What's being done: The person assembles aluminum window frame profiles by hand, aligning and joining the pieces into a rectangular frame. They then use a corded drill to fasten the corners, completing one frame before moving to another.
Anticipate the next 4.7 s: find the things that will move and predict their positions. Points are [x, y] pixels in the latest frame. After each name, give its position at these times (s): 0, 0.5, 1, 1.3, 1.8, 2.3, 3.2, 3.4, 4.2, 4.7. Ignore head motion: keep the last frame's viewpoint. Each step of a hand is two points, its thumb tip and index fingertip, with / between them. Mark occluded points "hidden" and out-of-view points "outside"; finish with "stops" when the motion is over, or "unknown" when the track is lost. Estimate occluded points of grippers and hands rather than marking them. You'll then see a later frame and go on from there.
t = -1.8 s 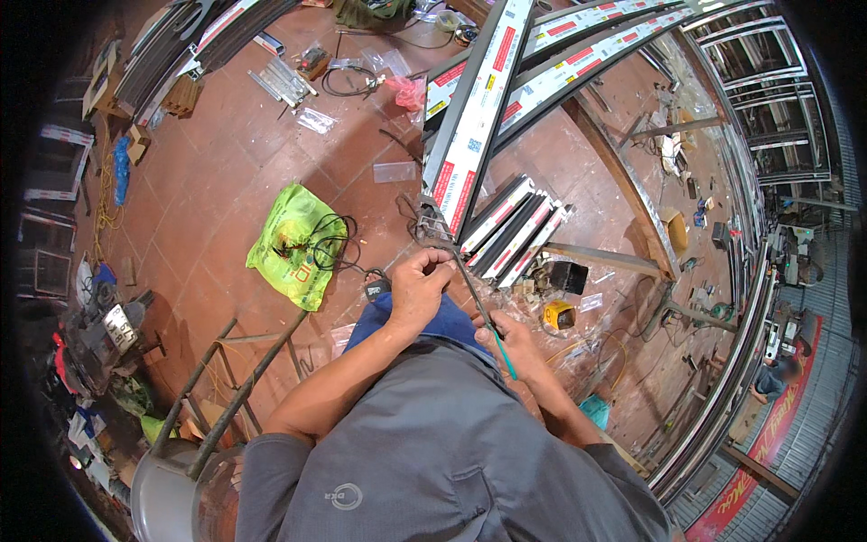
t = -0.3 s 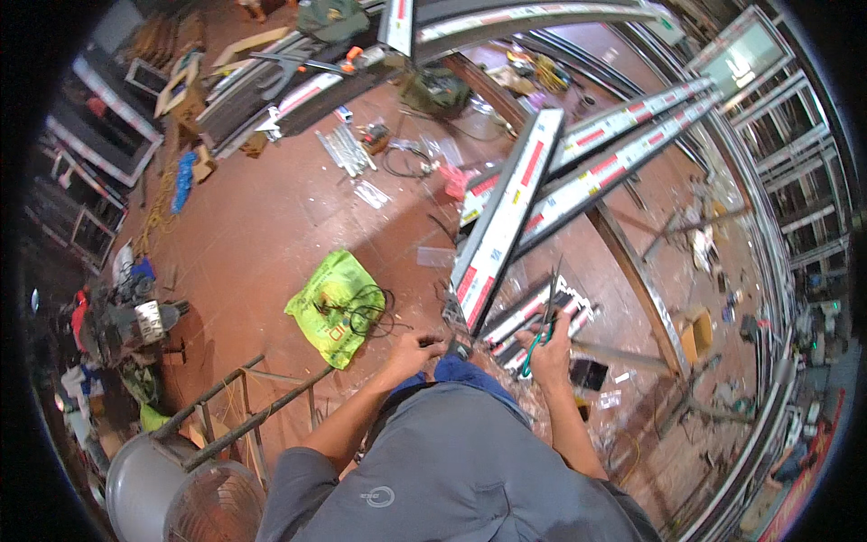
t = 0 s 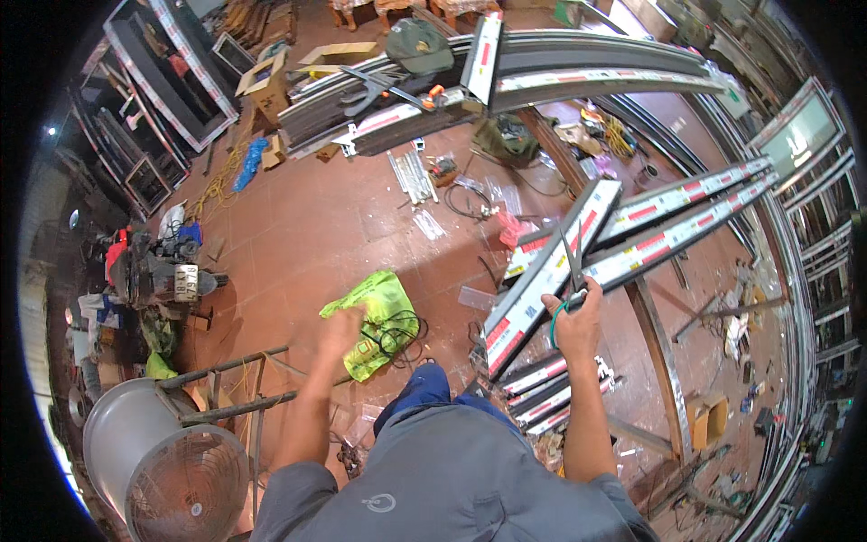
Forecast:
green-handled scissors: [573, 285] [585, 269] [400, 118] [360, 120] stops
black rubber seal strip: [390, 336] [367, 297] [374, 283] stops
short aluminum profile with white film: [551, 275] [551, 275] [551, 275] [551, 275] [569, 254] [431, 83] [382, 79] [392, 82] stops
long aluminum profile with white film: [653, 206] [653, 206] [653, 206] [653, 206] [653, 206] [653, 206] [653, 206] [653, 206] [653, 206] [686, 202]
long aluminum profile with white film: [664, 241] [664, 241] [664, 241] [664, 241] [664, 241] [664, 241] [664, 241] [654, 241] [689, 315] [706, 353]
left hand: [359, 303]/[355, 321] [219, 97]/[231, 115] [305, 77]/[300, 78] [334, 170]/[329, 163] [403, 215]/[404, 215] [409, 286]/[408, 289] [379, 211]/[398, 217] [413, 254]/[424, 263] [438, 291]/[435, 294] [565, 273]/[577, 223]
right hand: [546, 298]/[586, 281] [563, 273]/[591, 265] [400, 128]/[410, 109] [432, 145]/[454, 116] [529, 291]/[576, 277] [420, 125]/[442, 89] [406, 113]/[432, 94] [549, 232]/[583, 234] [528, 435]/[526, 437] [601, 444]/[594, 444]

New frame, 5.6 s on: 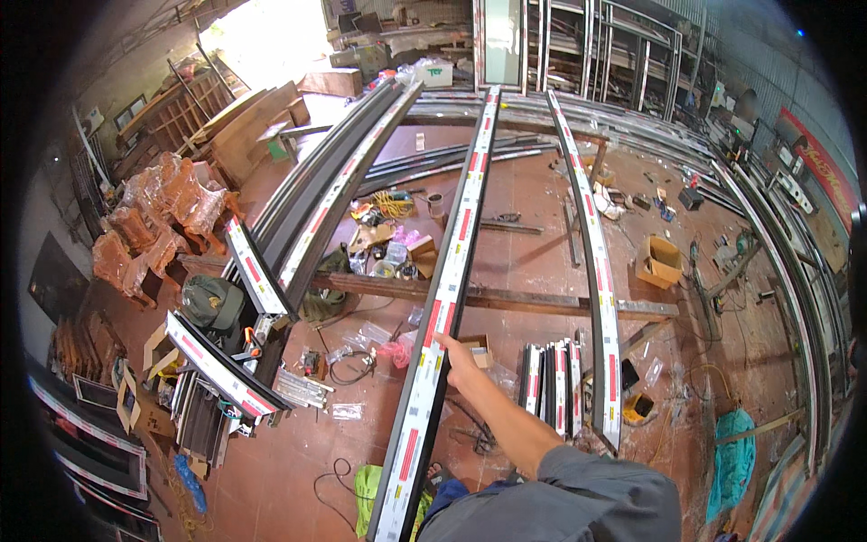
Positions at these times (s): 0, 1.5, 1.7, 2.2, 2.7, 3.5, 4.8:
long aluminum profile with white film: [454, 264] [626, 358] [574, 311] [549, 257] [548, 255] [452, 208] [446, 241]
left hand: outside/[365, 539] [629, 326]/[644, 332] [575, 277]/[582, 280] [522, 212]/[541, 221] [584, 351]/[591, 362] [426, 358]/[396, 335] [415, 324]/[418, 335]
right hand: [431, 335]/[426, 338] [733, 445]/[726, 429] [747, 506]/[747, 489] [683, 537]/[686, 525] [600, 424]/[581, 410] [583, 420]/[612, 395] [618, 392]/[622, 400]

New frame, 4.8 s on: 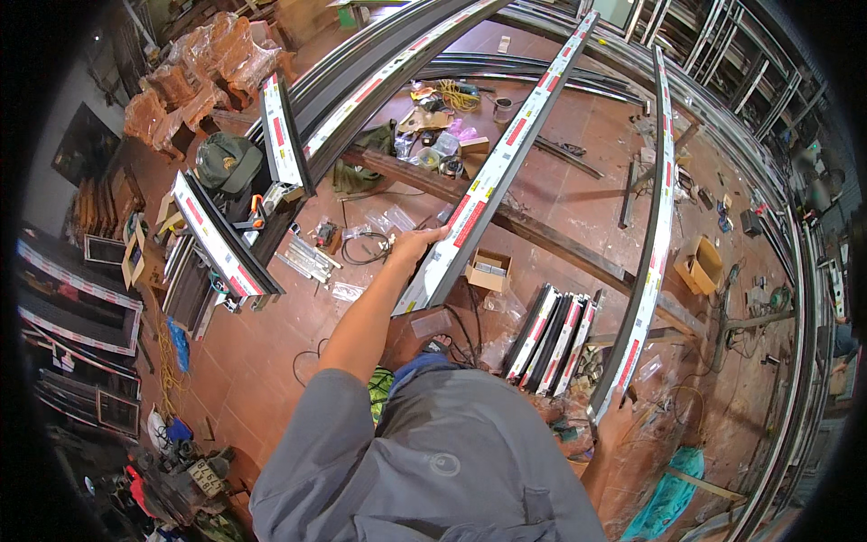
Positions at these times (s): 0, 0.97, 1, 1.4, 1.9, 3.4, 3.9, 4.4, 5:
short aluminum profile with white film: [283, 133] [283, 133] [283, 133] [283, 133] [283, 133] [283, 135] [328, 118] [553, 314] [573, 428]
long aluminum profile with white film: [508, 149] [497, 149] [495, 148] [487, 164] [470, 180] [514, 130] stops
long aluminum profile with white film: [658, 230] [659, 235] [658, 237] [648, 276] [643, 289] [653, 213] [659, 248] [676, 258] [661, 298]
left hand: [446, 230]/[446, 241] [395, 293]/[392, 303] [392, 292]/[391, 301] [362, 328]/[365, 324] [357, 324]/[356, 316] [303, 150]/[266, 146] [308, 167]/[299, 126] [418, 352]/[452, 295] [459, 405]/[513, 384]
right hand: [620, 389]/[619, 396] [614, 404]/[604, 410] [614, 405]/[604, 411] [586, 447]/[590, 439] [584, 449]/[583, 449] [605, 440]/[610, 437] [574, 414]/[616, 420] [630, 411]/[649, 412] [618, 450]/[615, 440]

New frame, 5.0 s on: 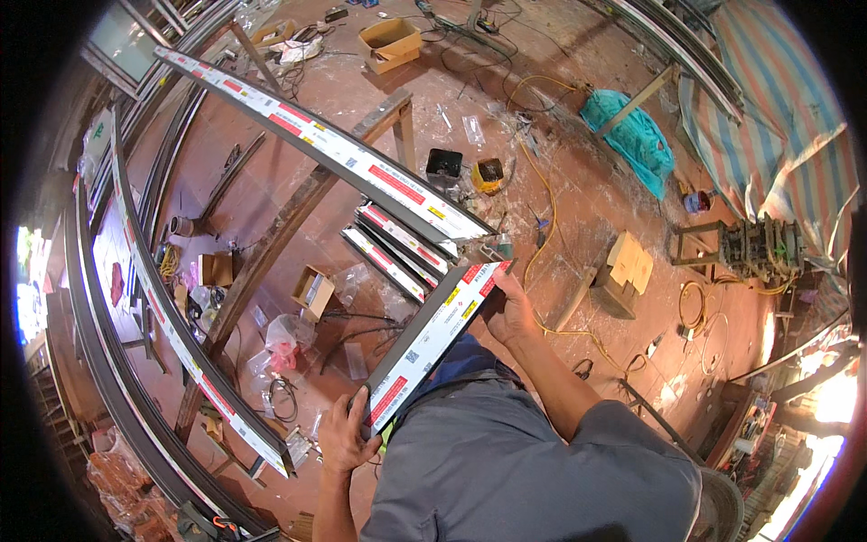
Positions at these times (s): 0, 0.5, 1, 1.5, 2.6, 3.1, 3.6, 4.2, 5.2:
short aluminum profile with white film: [431, 341] [435, 327] [435, 325] [435, 325] [437, 319] [436, 319] [435, 321] [440, 314] [441, 301]
long aluminum profile with white film: [325, 141] [325, 141] [325, 141] [325, 141] [325, 141] [325, 141] [325, 141] [325, 141] [322, 166]
left hand: [378, 438]/[362, 390] [372, 427]/[361, 376] [372, 428]/[358, 375] [375, 430]/[360, 377] [373, 426]/[357, 375] [378, 429]/[359, 380] [375, 421]/[354, 371] [362, 336]/[344, 300] [435, 190]/[400, 190]
right hand: [501, 269]/[489, 263] [492, 261]/[492, 257] [485, 257]/[487, 249] [484, 257]/[486, 248] [477, 254]/[479, 245] [478, 253]/[479, 244] [477, 247]/[476, 240] [463, 247]/[469, 242] [452, 245]/[460, 236]

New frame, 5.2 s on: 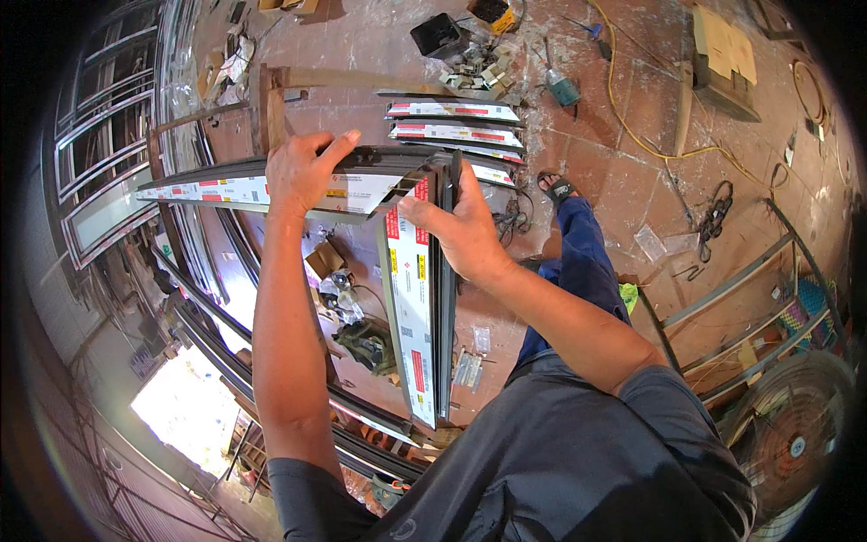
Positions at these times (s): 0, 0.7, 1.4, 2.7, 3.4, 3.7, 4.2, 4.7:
short aluminum profile with white film: [419, 298] [422, 291] [418, 291] [439, 305] [449, 347] [451, 352] [428, 395] [427, 409]
long aluminum profile with white film: [230, 325] [230, 325] [230, 325] [230, 325] [230, 325] [230, 325] [230, 325] [329, 410]
long aluminum profile with white film: [271, 187] [270, 191] [270, 189] [244, 352] stops
left hand: [355, 134]/[334, 159] [361, 137]/[338, 158] [362, 136]/[339, 156] [450, 412]/[459, 391] [443, 424]/[448, 418] [438, 428]/[441, 423] [429, 426]/[433, 420] [427, 425]/[432, 417]
right hand: [403, 205]/[425, 165] [406, 201]/[425, 164] [400, 199]/[422, 163] [455, 104]/[431, 127] [473, 153]/[472, 156] [483, 164]/[488, 162] [340, 380]/[328, 383] [392, 399]/[392, 417]

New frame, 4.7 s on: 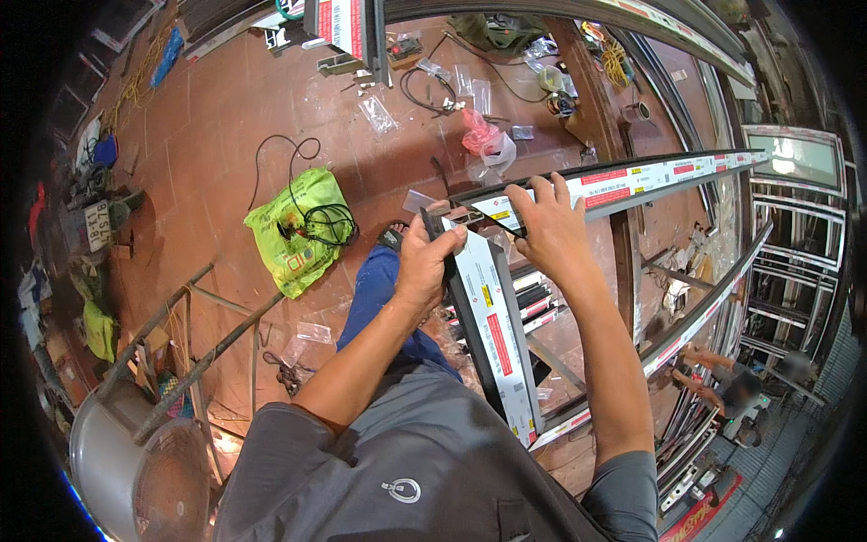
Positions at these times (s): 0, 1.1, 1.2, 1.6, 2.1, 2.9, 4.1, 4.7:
short aluminum profile with white film: [490, 325] [495, 324] [494, 325] [500, 328] [501, 331] [500, 327] [508, 305] [508, 320]
long aluminum profile with white film: [616, 184] [619, 192] [619, 191] [620, 191] [618, 190] [617, 192] [612, 224] [607, 212]
left hand: [461, 228]/[449, 204] [481, 246]/[473, 228] [481, 247]/[473, 228] [488, 241]/[478, 228] [487, 243]/[474, 228] [489, 242]/[480, 231] [459, 192]/[486, 220] [457, 230]/[452, 227]
right hand: [524, 240]/[514, 190] [528, 253]/[514, 207] [528, 254]/[513, 208] [530, 250]/[518, 206] [532, 250]/[517, 203] [523, 247]/[516, 205] [643, 176]/[652, 188] [619, 170]/[650, 173]

